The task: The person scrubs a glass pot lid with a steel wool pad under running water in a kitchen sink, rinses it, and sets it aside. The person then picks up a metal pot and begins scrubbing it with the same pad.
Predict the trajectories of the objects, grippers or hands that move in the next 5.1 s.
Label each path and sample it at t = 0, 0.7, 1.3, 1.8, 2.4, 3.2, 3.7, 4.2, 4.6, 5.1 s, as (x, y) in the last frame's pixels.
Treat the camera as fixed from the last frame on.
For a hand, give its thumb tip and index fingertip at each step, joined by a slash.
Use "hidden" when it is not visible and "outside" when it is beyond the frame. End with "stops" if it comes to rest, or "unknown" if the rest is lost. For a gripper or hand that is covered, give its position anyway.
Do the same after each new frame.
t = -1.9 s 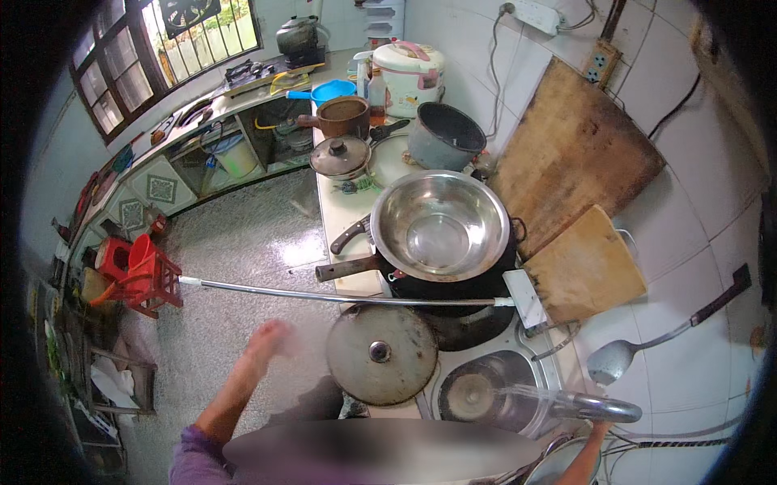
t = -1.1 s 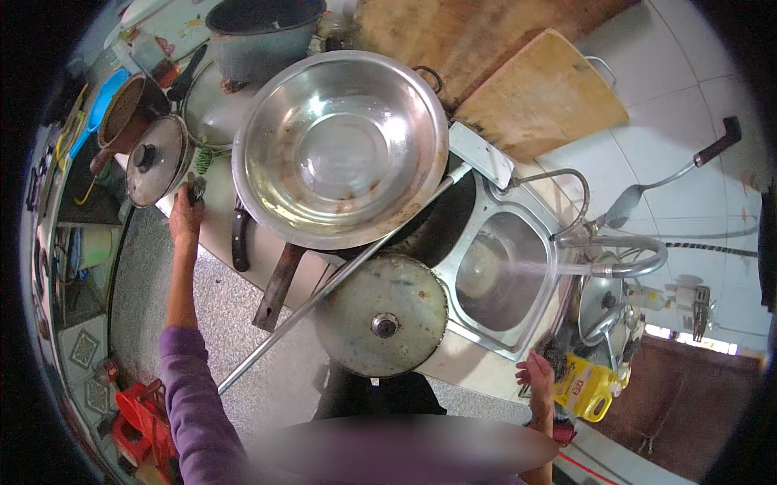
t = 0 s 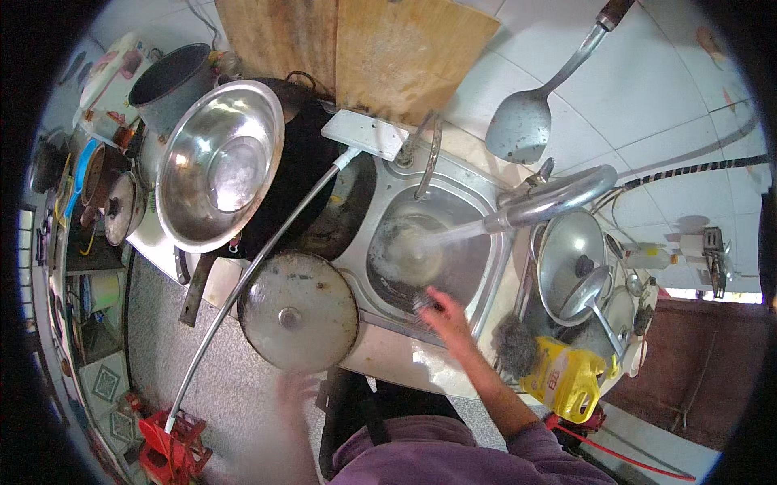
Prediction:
glass pot lid with dark stained rim: (297, 313) (301, 315) (302, 323) (376, 302) (411, 269) (404, 269) (395, 276) (409, 306) (408, 310) (413, 314)
small steel wool pad: (424, 302) (446, 263) (446, 296) (465, 321) (485, 313) (436, 305) (381, 291) (377, 244) (356, 280) (412, 251)
left hand: (297, 382)/(296, 367) (277, 363)/(280, 354) (264, 363)/(267, 348) (340, 332)/(341, 310) (395, 276)/(395, 268) (391, 289)/(386, 269) (374, 308)/(374, 292) (380, 321)/(385, 307) stops
right hand: (421, 313)/(427, 292) (444, 270)/(450, 258) (444, 302)/(456, 284) (463, 322)/(468, 307) (473, 316)/(486, 298) (421, 314)/(429, 289) (378, 293)/(383, 273) (376, 250)/(382, 237) (367, 281)/(371, 272) (412, 253)/(425, 253)

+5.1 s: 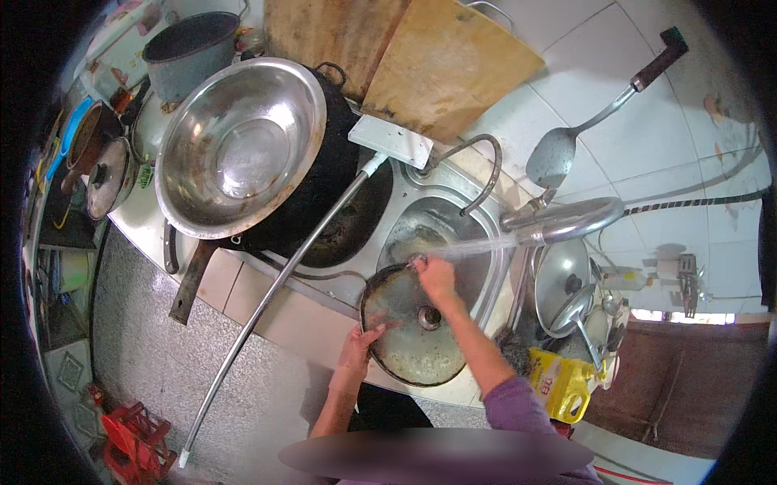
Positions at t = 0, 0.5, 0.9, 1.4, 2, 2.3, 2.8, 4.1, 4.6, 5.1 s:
glass pot lid with dark stained rim: (418, 323) (408, 327) (415, 325) (421, 332) (400, 307) (397, 314) (404, 320) (409, 320) (402, 324) (396, 302)
small steel wool pad: (416, 261) (424, 284) (372, 280) (428, 272) (443, 262) (393, 292) (422, 260) (364, 290) (440, 278) (409, 271)
left hand: (383, 326)/(387, 314) (371, 330)/(376, 317) (378, 324)/(381, 313) (382, 333)/(388, 322) (358, 347)/(358, 330) (362, 320)/(368, 314) (369, 328)/(371, 314) (368, 318)/(371, 310) (360, 318)/(362, 304) (356, 311)/(355, 296)
right hand: (412, 263)/(423, 264) (416, 284)/(428, 285) (375, 282)/(388, 282) (424, 270)/(434, 277) (440, 265)/(446, 265) (398, 293)/(407, 286) (412, 260)/(423, 262) (377, 284)/(389, 286) (435, 277)/(445, 282) (410, 270)/(421, 270)

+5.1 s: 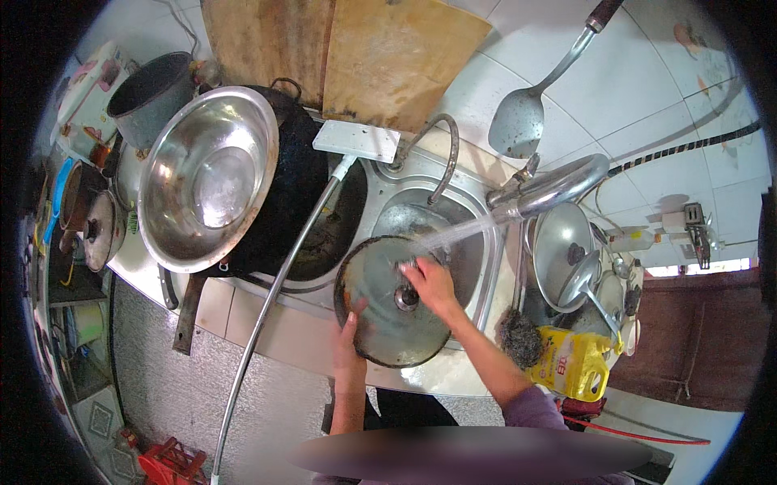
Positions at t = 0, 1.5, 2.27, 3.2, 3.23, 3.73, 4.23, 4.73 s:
glass pot lid with dark stained rim: (395, 301) (409, 250) (449, 260) (440, 273) (437, 274) (402, 276) (399, 282) (399, 295)
small steel wool pad: (406, 267) hidden hidden hidden hidden hidden hidden (461, 285)
left hand: (354, 315)/(354, 301) (407, 265)/(400, 251) (418, 257)/(408, 253) (399, 266)/(399, 265) (395, 271)/(393, 267) (363, 292)/(359, 281) (364, 302)/(358, 285) (363, 324)/(359, 307)
right hand: (405, 266)/(418, 263) (441, 251)/(444, 244) (482, 265)/(486, 249) (495, 290)/(487, 286) (493, 289)/(490, 285) (550, 166)/(555, 155) (534, 166)/(529, 148) (456, 289)/(462, 271)

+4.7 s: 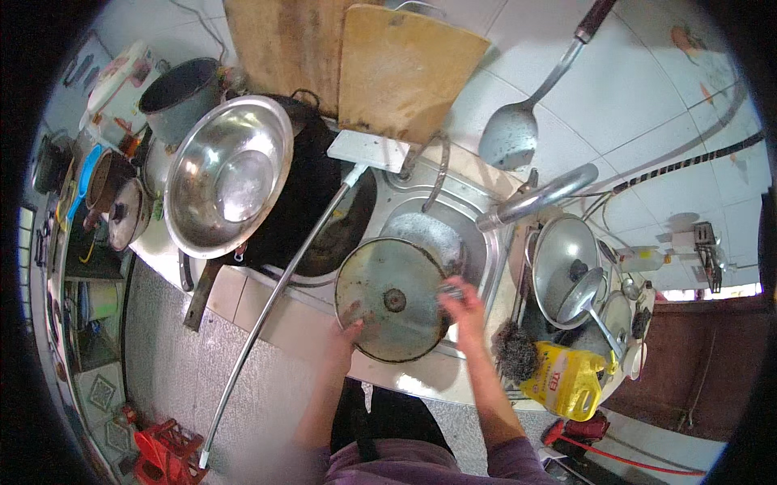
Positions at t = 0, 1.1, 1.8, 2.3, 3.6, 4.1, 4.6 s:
glass pot lid with dark stained rim: (393, 299) (391, 303) (391, 303) (393, 301) (409, 312) stops
small steel wool pad: (450, 292) (385, 262) (340, 276) (362, 252) (385, 260) (365, 297) (387, 259)
left hand: (357, 324)/(355, 309) (362, 333)/(361, 318) (360, 332)/(360, 321) (363, 333)/(364, 323) (380, 344)/(381, 338) (377, 343)/(375, 330) (381, 348)/(382, 341)
right hand: (445, 296)/(453, 279) (380, 272)/(386, 266) (345, 275)/(349, 265) (354, 268)/(365, 268) (380, 262)/(392, 267) (364, 300)/(373, 296) (382, 264)/(393, 269)

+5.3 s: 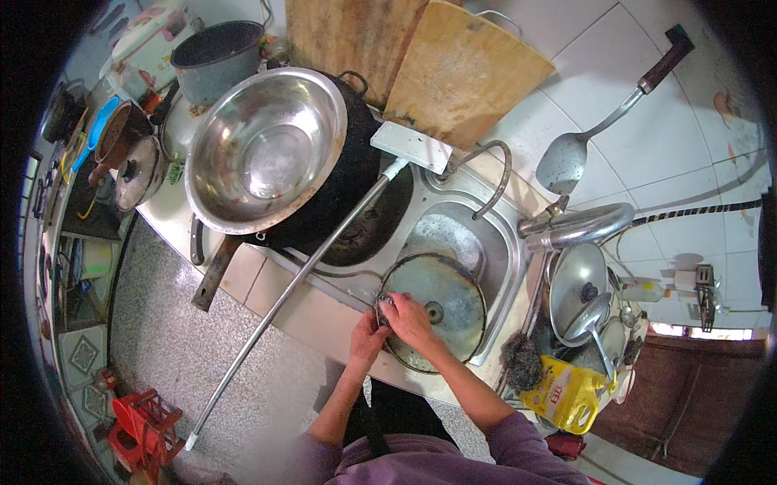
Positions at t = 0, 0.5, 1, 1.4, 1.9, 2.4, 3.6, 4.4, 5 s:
small steel wool pad: (385, 301) (403, 261) (398, 271) (405, 266) (387, 299) (395, 282) (384, 305) (410, 260) (425, 257)
left hand: (387, 325)/(385, 316) (394, 331)/(392, 320) (396, 334)/(394, 324) (399, 336)/(397, 327) (395, 330)/(390, 323) (397, 331)/(394, 328) (391, 337)/(386, 330) (399, 332)/(395, 326) (400, 335)/(397, 327)
right hand: (384, 302)/(391, 296) (402, 265)/(409, 262) (400, 270)/(410, 271) (402, 272)/(410, 272) (388, 294)/(397, 291) (398, 276)/(408, 278) (386, 311)/(391, 304) (412, 259)/(421, 261) (422, 257)/(430, 259)

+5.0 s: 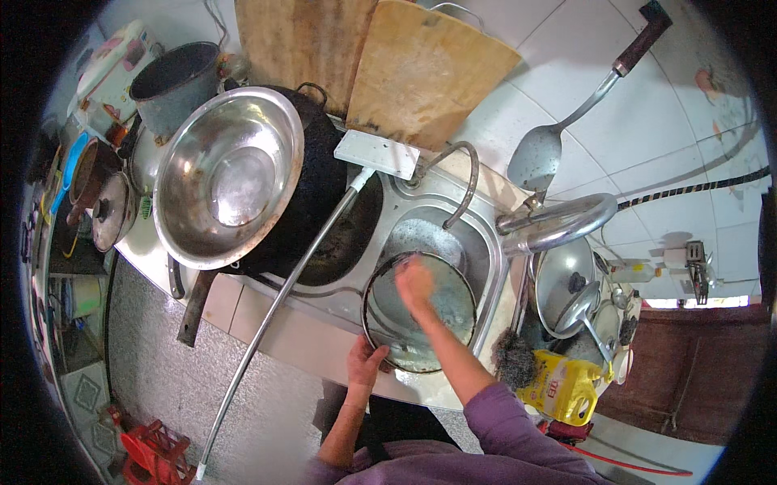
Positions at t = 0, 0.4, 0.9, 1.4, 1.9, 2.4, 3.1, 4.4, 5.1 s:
glass pot lid with dark stained rim: (419, 312) (424, 321) (413, 310) (405, 303) (410, 316) (411, 312) (403, 305) (419, 317) (404, 307)
small steel wool pad: (402, 264) (435, 270) (450, 296) (397, 296) (450, 298) (462, 299) (363, 266) (466, 313) (451, 310)
left hand: (386, 347)/(381, 339) (384, 347)/(381, 339) (385, 351)/(381, 343) (387, 347)/(389, 345) (381, 352)/(378, 346) (388, 353)/(391, 352) (389, 354)/(391, 352) (388, 351)/(390, 347) (382, 347)/(384, 345)
right hand: (399, 265)/(407, 265) (434, 278)/(443, 276) (452, 301)/(457, 300) (402, 301)/(405, 296) (450, 303)/(454, 303) (462, 306)/(464, 305) (368, 266)/(378, 265) (466, 319)/(470, 316) (446, 324)/(450, 324)

